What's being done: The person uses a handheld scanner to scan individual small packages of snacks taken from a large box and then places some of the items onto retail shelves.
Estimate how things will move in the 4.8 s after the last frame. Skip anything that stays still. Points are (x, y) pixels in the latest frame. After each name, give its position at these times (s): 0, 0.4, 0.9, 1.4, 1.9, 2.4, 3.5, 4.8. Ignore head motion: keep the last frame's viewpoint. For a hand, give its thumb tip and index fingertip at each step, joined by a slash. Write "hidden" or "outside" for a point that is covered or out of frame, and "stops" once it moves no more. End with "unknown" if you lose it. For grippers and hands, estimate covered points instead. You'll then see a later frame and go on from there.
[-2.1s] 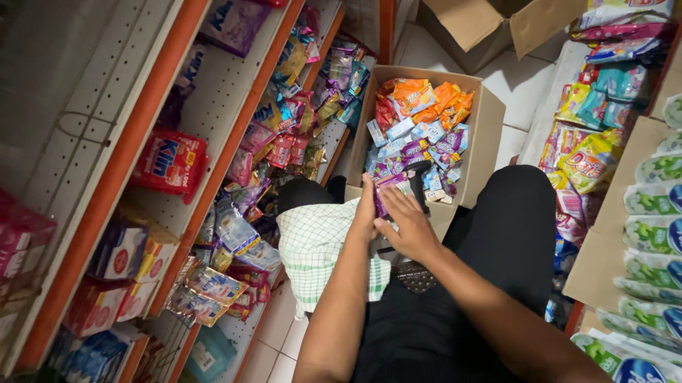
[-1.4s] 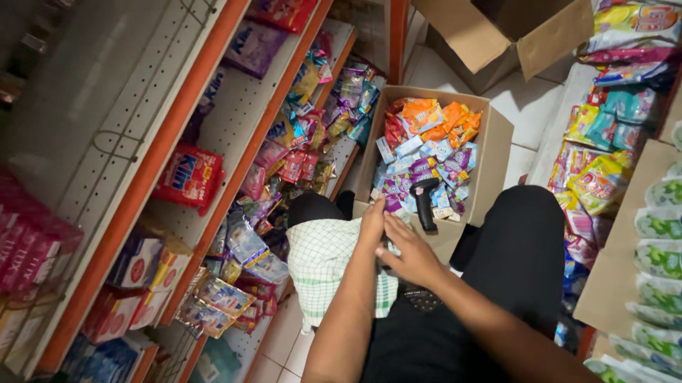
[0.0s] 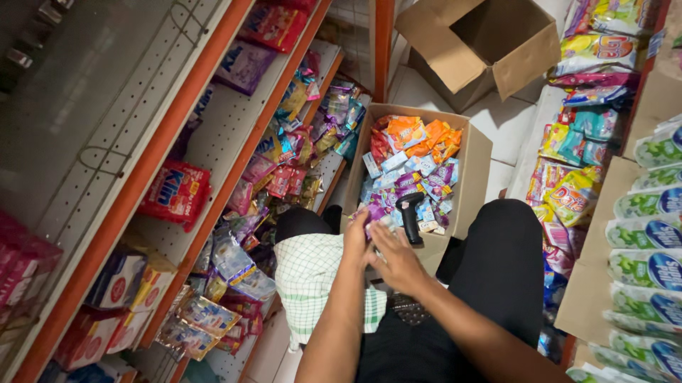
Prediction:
purple soap packet: (372, 226) (365, 211) (368, 210) (378, 218) (384, 223) (385, 225) (389, 220) (383, 216)
left hand: (363, 208)/(370, 209) (345, 202)/(365, 201) (347, 201)/(367, 198) (362, 206)/(379, 202) (368, 209)/(388, 207) (366, 209)/(391, 209) (369, 206)/(392, 211) (378, 211)/(383, 207)
right hand: (369, 256)/(371, 227) (369, 261)/(370, 228) (371, 252)/(376, 219) (385, 236)/(395, 206) (393, 229)/(401, 205) (405, 229)/(402, 213) (386, 239)/(380, 232) (391, 231)/(389, 222)

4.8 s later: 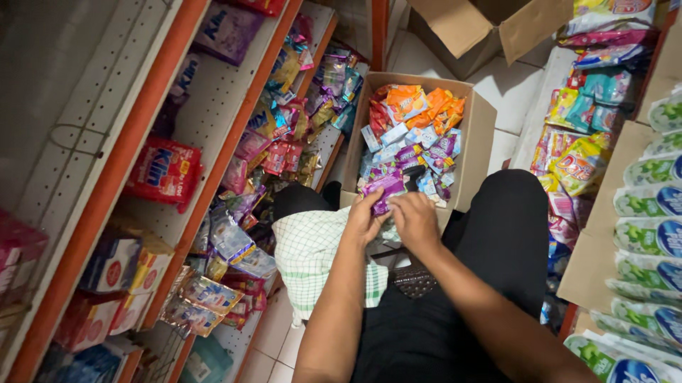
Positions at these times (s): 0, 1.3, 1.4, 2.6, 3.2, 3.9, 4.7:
left hand: (380, 187)/(385, 183) (383, 201)/(391, 187) (382, 201)/(392, 187) (370, 183)/(389, 182) (364, 186)/(402, 181) (360, 184)/(399, 181) (371, 185)/(377, 185)
right hand: (393, 207)/(391, 199) (407, 197)/(407, 191) (405, 198)/(405, 192) (385, 213)/(385, 206) (396, 202)/(395, 196) (411, 190)/(412, 184) (394, 201)/(398, 195)

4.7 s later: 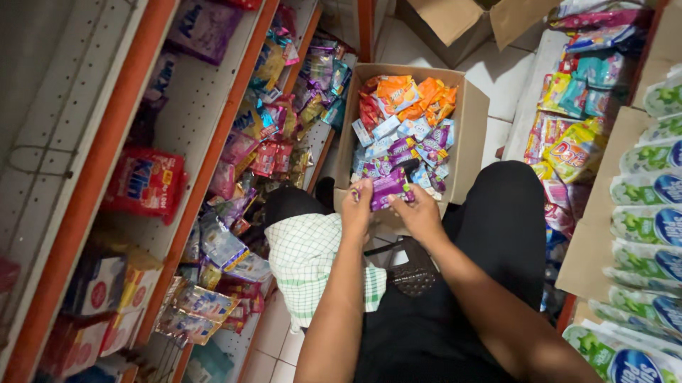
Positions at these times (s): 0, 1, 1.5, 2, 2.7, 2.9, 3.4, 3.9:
purple soap packet: (388, 189) (369, 179) (357, 185) (334, 187) (345, 193) (338, 203) (347, 192) (339, 213)
black handheld barcode scanner: (408, 168) (400, 170) (397, 165) (377, 195) (364, 213) (379, 199) (410, 172) (391, 177)
left hand: (366, 184)/(372, 183) (372, 185)/(366, 172) (342, 174)/(364, 167) (314, 174)/(353, 163) (329, 178)/(368, 170) (318, 186)/(353, 175) (329, 183)/(358, 177) (329, 207)/(331, 201)
right hand: (390, 199)/(394, 193) (397, 187)/(413, 182) (390, 183)/(407, 177) (390, 216)/(389, 213) (378, 236)/(378, 212) (390, 219)/(392, 206) (407, 185)/(418, 184) (397, 196)/(401, 177)

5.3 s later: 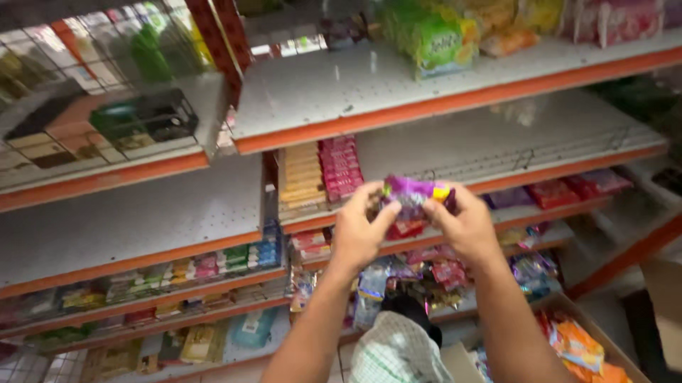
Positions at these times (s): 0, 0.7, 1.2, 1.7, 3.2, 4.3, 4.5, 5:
purple soap packet: (411, 197) (338, 28) (340, 26) (336, 21) hidden hidden hidden hidden
left hand: (397, 204)/(386, 186) (322, 31)/(317, 43) (330, 40)/(329, 33) (333, 55)/(335, 52) (502, 255)/(498, 250) outside outside outside
right hand: (428, 203)/(427, 195) (358, 29)/(364, 25) (351, 31)/(358, 25) (357, 59)/(356, 53) (511, 254)/(503, 255) outside outside outside

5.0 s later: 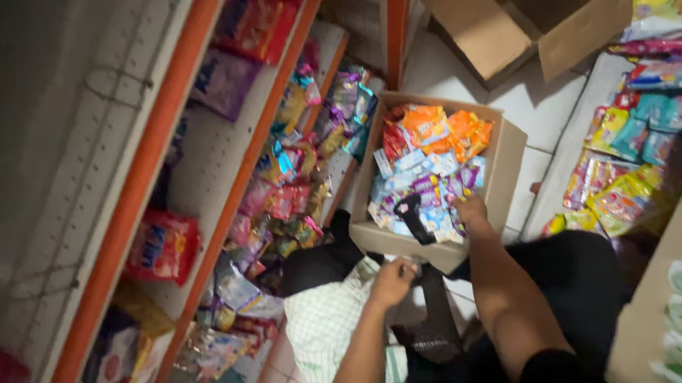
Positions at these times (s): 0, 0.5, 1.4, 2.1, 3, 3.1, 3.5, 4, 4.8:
purple soap packet: (462, 184) (432, 229) (377, 295) (404, 308) (398, 298) (396, 298) stops
white and green checkered cloth: (332, 324) (332, 324) (362, 343) (358, 372) outside (355, 382) outside outside outside
left hand: (414, 267)/(409, 267) (412, 252)/(411, 253) (379, 294)/(378, 281) (414, 306)/(413, 292) (389, 283)/(406, 277) (384, 284)/(402, 275) (376, 283)/(397, 281) stops
right hand: (450, 198)/(459, 200) (433, 229)/(436, 230) (410, 293)/(406, 291) (433, 304)/(429, 289) (411, 333)/(408, 295) (412, 335)/(410, 294) (417, 339)/(411, 302) (409, 350)/(403, 311) (407, 357)/(404, 315)

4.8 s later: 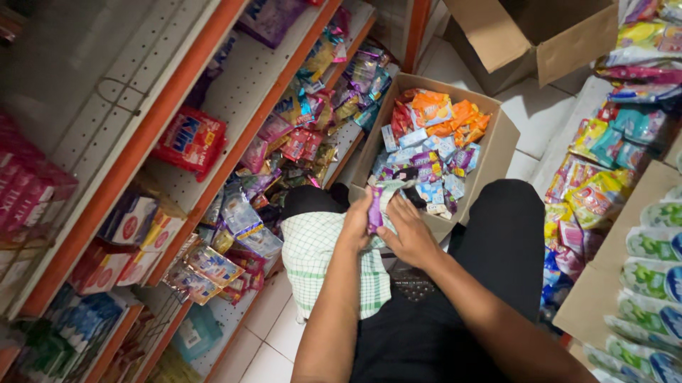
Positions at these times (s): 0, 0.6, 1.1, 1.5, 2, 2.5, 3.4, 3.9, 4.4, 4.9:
purple soap packet: (375, 209) (378, 214) (379, 214) (376, 208) (379, 212) (388, 219) (393, 230) (391, 231) (393, 219) (387, 214)
left hand: (367, 188)/(383, 196) (359, 186)/(390, 192) (361, 189)/(391, 193) (356, 184)/(387, 190) (377, 194)/(386, 193) (393, 210)/(397, 195) (403, 227)/(406, 201) (400, 231)/(406, 207) (400, 213)/(405, 203) (394, 203)/(397, 205)
right hand: (378, 229)/(383, 196) (376, 233)/(378, 201) (377, 229)/(380, 197) (374, 227)/(379, 197) (401, 215)/(393, 200) (409, 206)/(404, 204) (403, 212)/(399, 211) (397, 219)/(394, 213) (435, 189)/(424, 191) (405, 202)/(401, 208)

